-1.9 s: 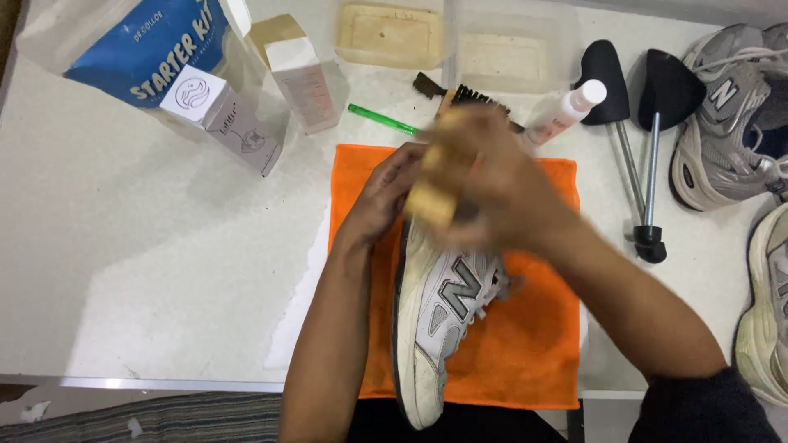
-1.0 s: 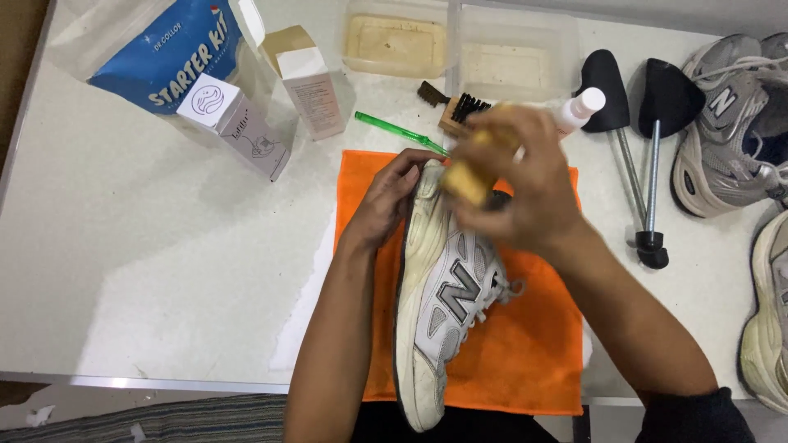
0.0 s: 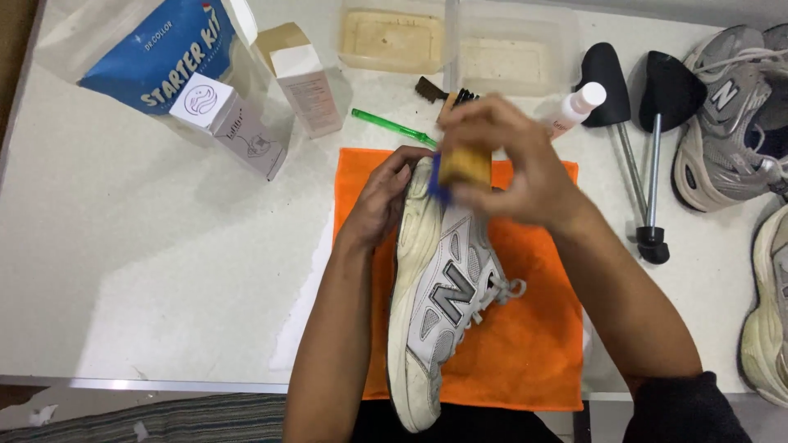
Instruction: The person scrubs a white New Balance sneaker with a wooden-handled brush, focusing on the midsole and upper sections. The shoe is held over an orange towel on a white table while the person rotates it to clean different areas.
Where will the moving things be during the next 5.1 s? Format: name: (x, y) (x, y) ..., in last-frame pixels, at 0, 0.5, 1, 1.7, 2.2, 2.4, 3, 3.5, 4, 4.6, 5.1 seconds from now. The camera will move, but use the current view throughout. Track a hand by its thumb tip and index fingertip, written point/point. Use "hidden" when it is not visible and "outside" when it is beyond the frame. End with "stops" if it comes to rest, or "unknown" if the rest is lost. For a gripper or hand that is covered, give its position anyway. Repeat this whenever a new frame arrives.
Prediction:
white New Balance sneaker: (440, 290) (440, 292) (447, 290) (443, 288) (439, 285) (442, 285) (424, 289) (434, 293) stops
wooden brush with blue bristles: (465, 164) (462, 134) (448, 134) (448, 127) (460, 116) (441, 131) (450, 138) (452, 153) (434, 194) (463, 144) (421, 231)
left hand: (410, 171)/(434, 157) (409, 170)/(431, 153) (416, 179)/(423, 170) (407, 181)/(422, 164) (410, 189)/(423, 168) (414, 188)/(429, 154) (394, 170)/(420, 166) (403, 166)/(428, 163) (403, 170)/(424, 162) (405, 169)/(426, 165) (408, 167)/(424, 169)
right hand: (451, 191)/(438, 143) (442, 149)/(440, 112) (431, 157)/(422, 118) (426, 161)/(423, 119) (437, 155)/(434, 117) (425, 162)/(414, 123) (426, 160)/(423, 127) (428, 185)/(425, 138) (409, 233)/(406, 185) (439, 185)/(435, 128) (413, 283)/(389, 244)

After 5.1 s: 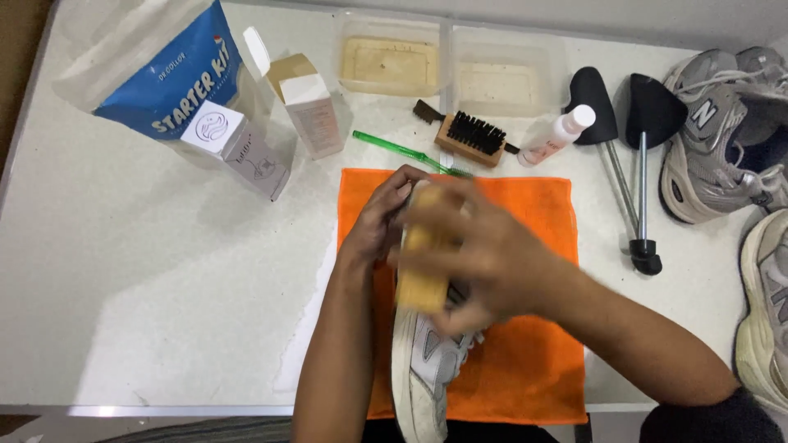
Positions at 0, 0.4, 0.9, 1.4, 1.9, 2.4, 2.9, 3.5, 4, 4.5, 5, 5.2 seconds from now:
wooden brush with blue bristles: (427, 249) (421, 268) (432, 258) (458, 187) (456, 165) (451, 187) (461, 189) (474, 151) (459, 195) (431, 237) (459, 171) (423, 241)
right hand: (420, 299)/(397, 262) (411, 317)/(389, 279) (429, 302)/(404, 275) (431, 227)/(423, 180) (437, 196)/(425, 147) (429, 240)/(427, 176) (444, 243)/(434, 185) (456, 195)/(454, 130) (441, 246)/(437, 176) (423, 289)/(406, 241) (438, 204)/(440, 147) (417, 282)/(404, 235)

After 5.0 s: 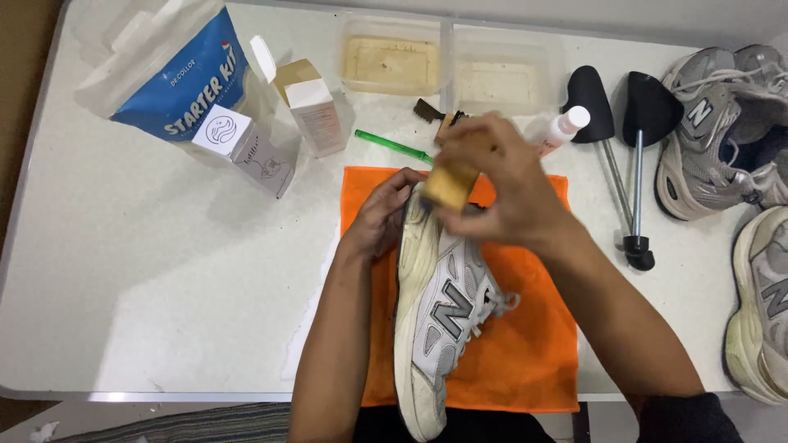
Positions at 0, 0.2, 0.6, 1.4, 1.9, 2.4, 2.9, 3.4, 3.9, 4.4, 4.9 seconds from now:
white New Balance sneaker: (441, 305) (439, 308) (438, 307) (433, 310) (438, 303) (439, 303) (449, 305) (457, 305) (481, 307) (510, 236) (442, 269)
wooden brush with blue bristles: (456, 175) (421, 241) (438, 232) (418, 246) (450, 176) (448, 197) (534, 215) (541, 231) (607, 252) (680, 323) (571, 368)
left hand: (409, 192)/(423, 184) (412, 190)/(424, 188) (408, 189)/(426, 182) (410, 185)/(415, 191) (405, 186)/(427, 183) (404, 185)/(427, 182) (410, 214)/(424, 187) (463, 244)/(447, 205) (499, 271)/(456, 187) (479, 288)/(534, 251) (379, 259)/(363, 247)
right hand: (436, 206)/(437, 152) (415, 279)/(402, 235) (426, 279)/(416, 226) (410, 287)/(392, 255) (432, 218)/(430, 164) (429, 238)/(431, 186) (556, 201)/(512, 166) (584, 201)/(515, 203) (682, 228)/(563, 200) outside/(611, 195) (628, 377)/(503, 305)

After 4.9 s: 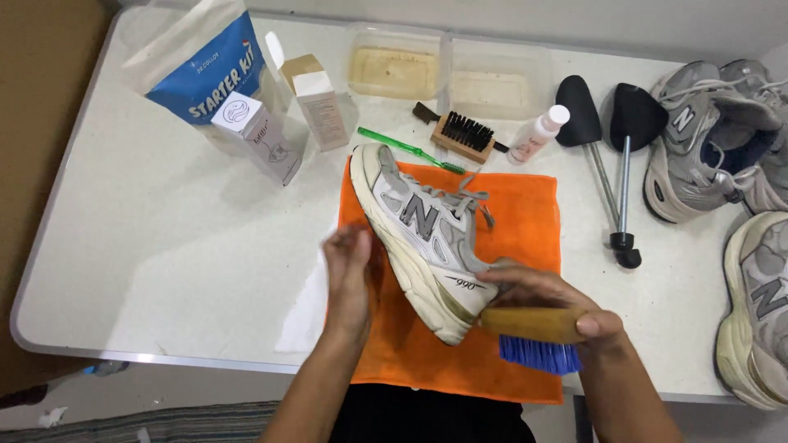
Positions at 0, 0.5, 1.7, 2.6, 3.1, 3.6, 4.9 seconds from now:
white New Balance sneaker: (424, 241) (426, 224) (434, 233) stops
wooden brush with blue bristles: (538, 333) (532, 363) (420, 257) (415, 295) (418, 288) (422, 273) (417, 304)
left hand: (367, 230)/(356, 225) (363, 201)/(418, 180) (406, 188)/(410, 158) stops
right hand: (588, 338)/(480, 279) (587, 362)/(485, 305) (411, 304)/(391, 270) (411, 345)/(396, 309) (414, 333)/(398, 300) (408, 318)/(399, 287) (422, 368)/(402, 332)

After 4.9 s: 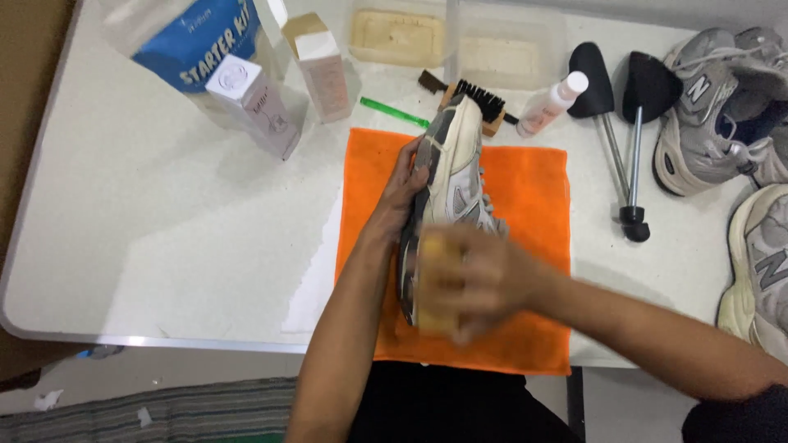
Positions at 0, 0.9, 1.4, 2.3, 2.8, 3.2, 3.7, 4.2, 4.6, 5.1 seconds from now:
wooden brush with blue bristles: (437, 279) (450, 189) (449, 183) (449, 201) (440, 245) (442, 242) (432, 304) (437, 289) (438, 262) (450, 178)
right hand: (446, 344)/(420, 308) (431, 233)/(424, 202) (430, 219)/(425, 195) (425, 244)/(420, 214) (434, 276)/(415, 249) (433, 308)/(412, 288) (440, 350)/(409, 330) (453, 344)/(411, 315) (439, 312)/(416, 283) (436, 228)/(428, 188)

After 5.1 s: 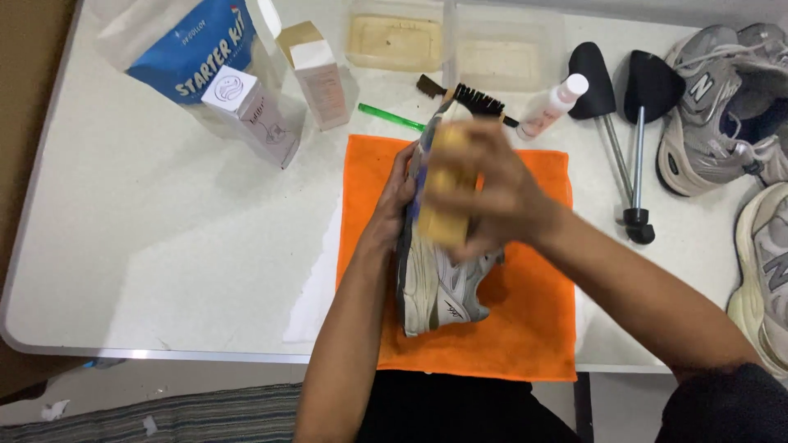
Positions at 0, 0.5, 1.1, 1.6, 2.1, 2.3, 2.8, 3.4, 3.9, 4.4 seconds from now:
wooden brush with blue bristles: (448, 187) (478, 97) (447, 174) (433, 236) (441, 206) (439, 249) (451, 190) (475, 116) (476, 114) (485, 125)
right hand: (436, 237)/(427, 198) (462, 119)/(465, 77) (433, 216)/(426, 184) (427, 272)/(416, 262) (422, 254)/(409, 222) (434, 304)/(413, 280) (440, 256)/(423, 200) (448, 144)/(460, 97) (451, 141)/(464, 96) (451, 181)/(460, 124)

